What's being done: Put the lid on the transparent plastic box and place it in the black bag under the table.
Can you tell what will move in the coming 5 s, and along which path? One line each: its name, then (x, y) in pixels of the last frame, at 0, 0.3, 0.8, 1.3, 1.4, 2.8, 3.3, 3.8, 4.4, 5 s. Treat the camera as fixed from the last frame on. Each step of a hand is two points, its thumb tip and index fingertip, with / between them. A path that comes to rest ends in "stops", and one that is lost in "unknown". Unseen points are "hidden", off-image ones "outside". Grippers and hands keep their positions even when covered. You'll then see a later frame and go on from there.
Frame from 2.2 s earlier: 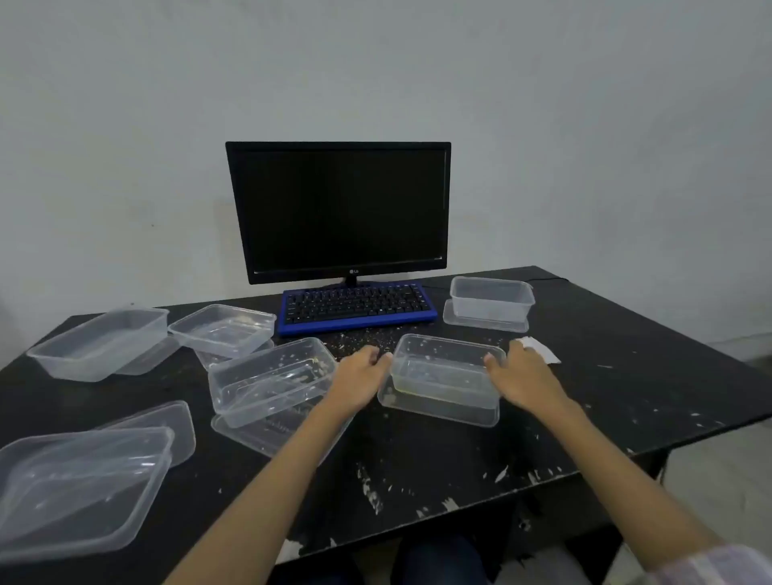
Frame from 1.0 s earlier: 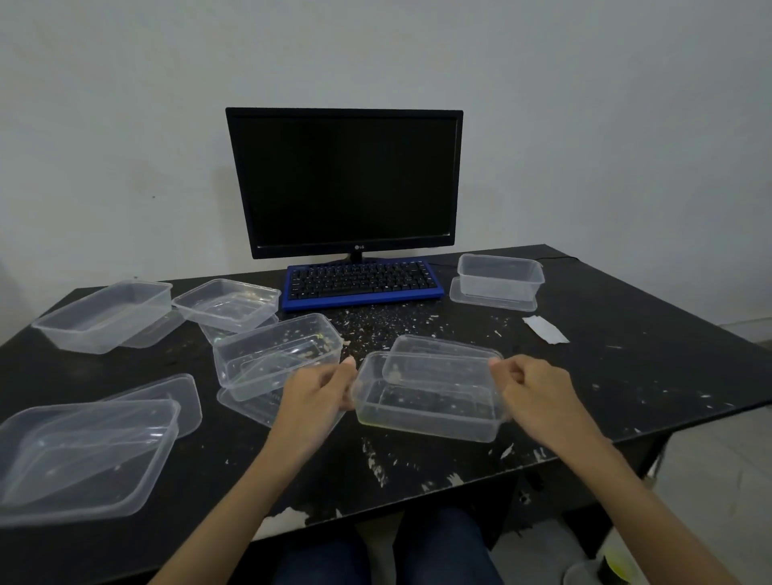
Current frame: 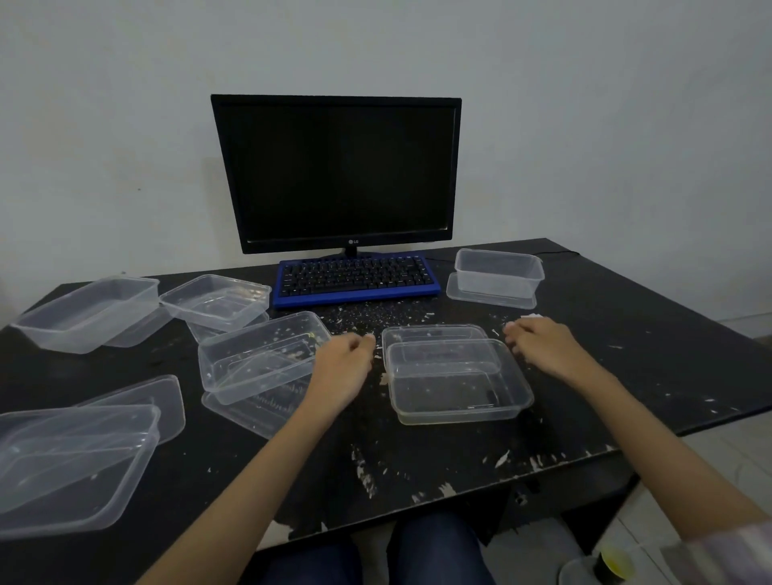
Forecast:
transparent plastic lid: (437, 351) (441, 346) (441, 329) (445, 288) (450, 285) (459, 370) stops
left hand: (368, 331)/(373, 354) (383, 307)/(384, 331) (386, 293)/(385, 314) (379, 266)/(389, 282) (380, 273)/(390, 281) (396, 384)/(387, 371) (420, 352)/(391, 320) (404, 346)/(396, 332) (389, 335)/(385, 331) (385, 362)/(393, 366)
right hand: (508, 324)/(501, 343) (493, 327)/(486, 336) (480, 307)/(478, 323) (500, 261)/(495, 277) (503, 267)/(502, 282) (509, 378)/(511, 363) (486, 339)/(490, 322) (488, 345)/(481, 329) (497, 333)/(492, 321) (510, 353)/(498, 354)

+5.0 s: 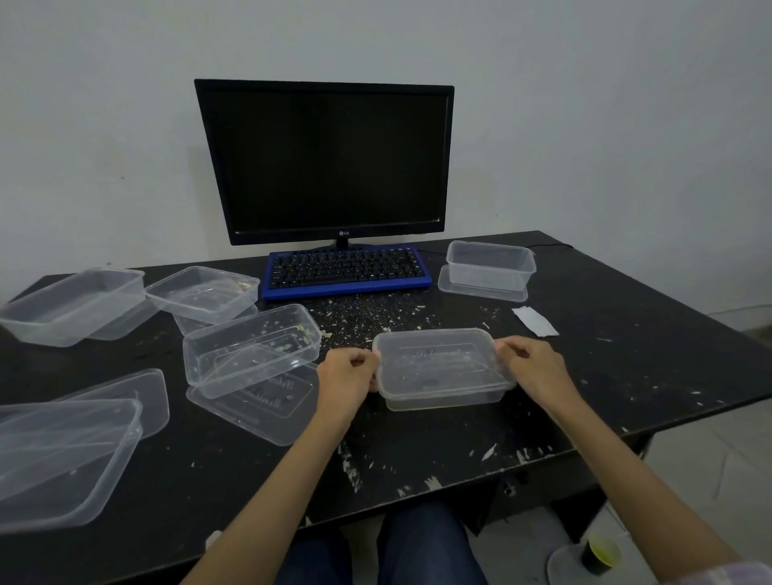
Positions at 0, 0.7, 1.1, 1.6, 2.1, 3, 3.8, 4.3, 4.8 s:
transparent plastic box: (444, 374) (443, 374) (443, 374) (439, 360) (311, 346) outside outside outside outside
transparent plastic lid: (443, 362) (442, 362) (442, 362) (438, 347) (307, 332) outside outside outside outside
left hand: (373, 354)/(382, 358) (374, 348)/(380, 330) (374, 346)/(388, 343) (369, 338)/(375, 347) (215, 324)/(228, 329) outside outside outside outside
right hand: (499, 346)/(487, 347) (500, 343)/(485, 333) (499, 342)/(485, 335) (498, 333)/(499, 361) (376, 310)/(374, 316) outside outside outside outside

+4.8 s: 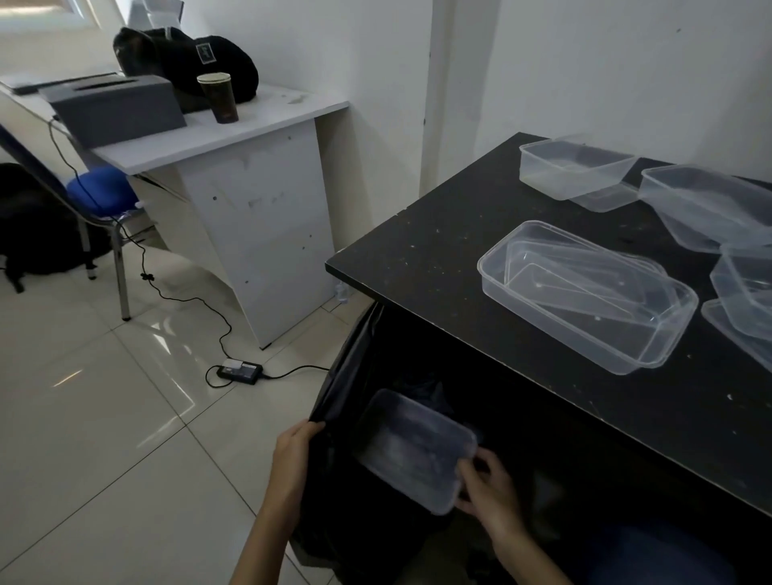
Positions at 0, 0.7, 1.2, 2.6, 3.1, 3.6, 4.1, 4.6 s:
transparent plastic box: (585, 298) (585, 298) (585, 298) (604, 291) outside outside outside outside
black bag: (374, 458) (384, 445) (395, 443) (463, 422) stops
left hand: (321, 423)/(337, 432) (330, 430)/(344, 434) (345, 434)/(339, 418) (510, 245)/(506, 235) outside outside outside (539, 240)/(530, 236)
right hand: (455, 461)/(459, 453) (413, 482)/(419, 478) (430, 467)/(417, 454) (700, 321)/(732, 280) outside outside outside (719, 311)/(693, 301)

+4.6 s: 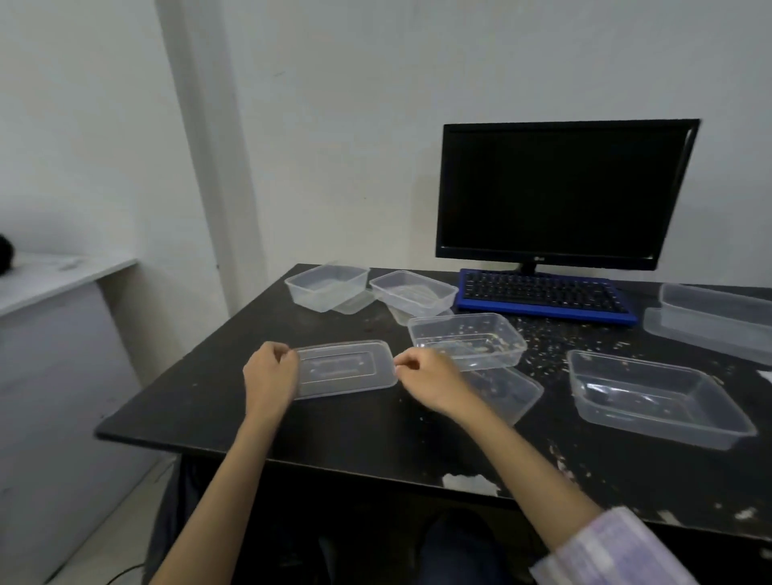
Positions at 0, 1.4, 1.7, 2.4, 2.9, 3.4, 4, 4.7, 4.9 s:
transparent plastic box: (654, 399) (654, 399) (654, 399) (654, 399) (650, 404) (650, 404) (644, 402) (637, 375) (594, 349)
transparent plastic lid: (339, 369) (599, 313) (648, 362) (635, 383) (638, 385) (639, 385) (634, 385) (626, 359) (585, 333)
left hand: (288, 352)/(287, 349) (528, 289)/(533, 293) (574, 346)/(577, 336) (565, 381)/(574, 373) (571, 389)/(583, 363) (571, 380)/(585, 369) (571, 372)/(571, 352) (561, 355)/(575, 345) (518, 332)/(529, 323)
right hand: (396, 366)/(389, 363) (687, 326)/(678, 321) (734, 380)/(728, 360) (721, 402)/(713, 382) (723, 403)/(712, 371) (718, 401)/(693, 378) (712, 388)/(683, 369) (701, 379)/(689, 385) (655, 346)/(643, 341)

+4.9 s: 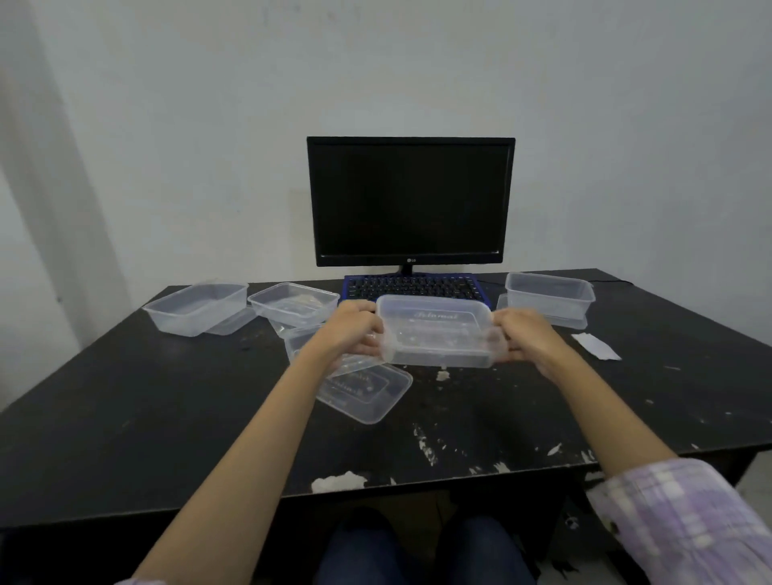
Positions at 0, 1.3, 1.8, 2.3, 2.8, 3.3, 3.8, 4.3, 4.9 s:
transparent plastic box: (438, 337) outside outside outside outside hidden hidden hidden hidden
transparent plastic lid: (438, 323) outside outside outside outside hidden hidden hidden hidden
left hand: (380, 330)/(389, 320) outside outside outside outside outside outside (164, 419)/(173, 417) (292, 345)/(286, 345)
right hand: (490, 326)/(483, 323) (83, 547)/(80, 510) outside/(140, 567) outside/(179, 552) outside outside outside (226, 458)/(207, 455) (373, 337)/(392, 329)

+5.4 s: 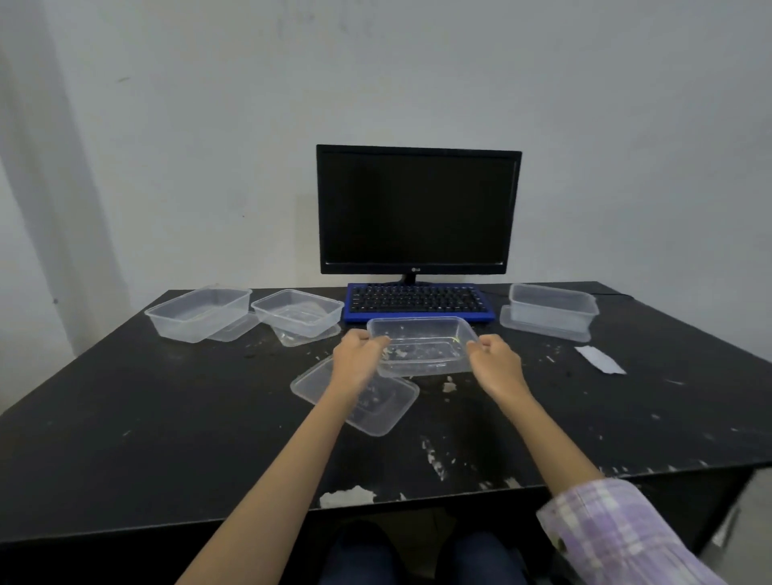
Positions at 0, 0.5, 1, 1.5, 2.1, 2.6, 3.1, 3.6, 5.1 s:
transparent plastic box with crumbs: (423, 345) (504, 374) (507, 380) stops
transparent plastic lid: (356, 393) (356, 393) (356, 393) (356, 393) (384, 300) (479, 335) (501, 365) stops
left hand: (385, 334)/(378, 335) (462, 360)/(455, 369) (335, 343)/(334, 349) (325, 360)/(315, 361) (324, 273)/(336, 290) (427, 338)/(407, 326) (453, 367)/(435, 344) (452, 378)/(450, 368) (455, 379)/(454, 369)
right hand: (470, 338)/(469, 342) (561, 370)/(556, 372) (456, 349)/(445, 352) (407, 388)/(414, 395) (452, 293)/(443, 302) (544, 338)/(546, 328) (569, 372)/(566, 360) (572, 379)/(558, 375) (560, 372)/(550, 357)

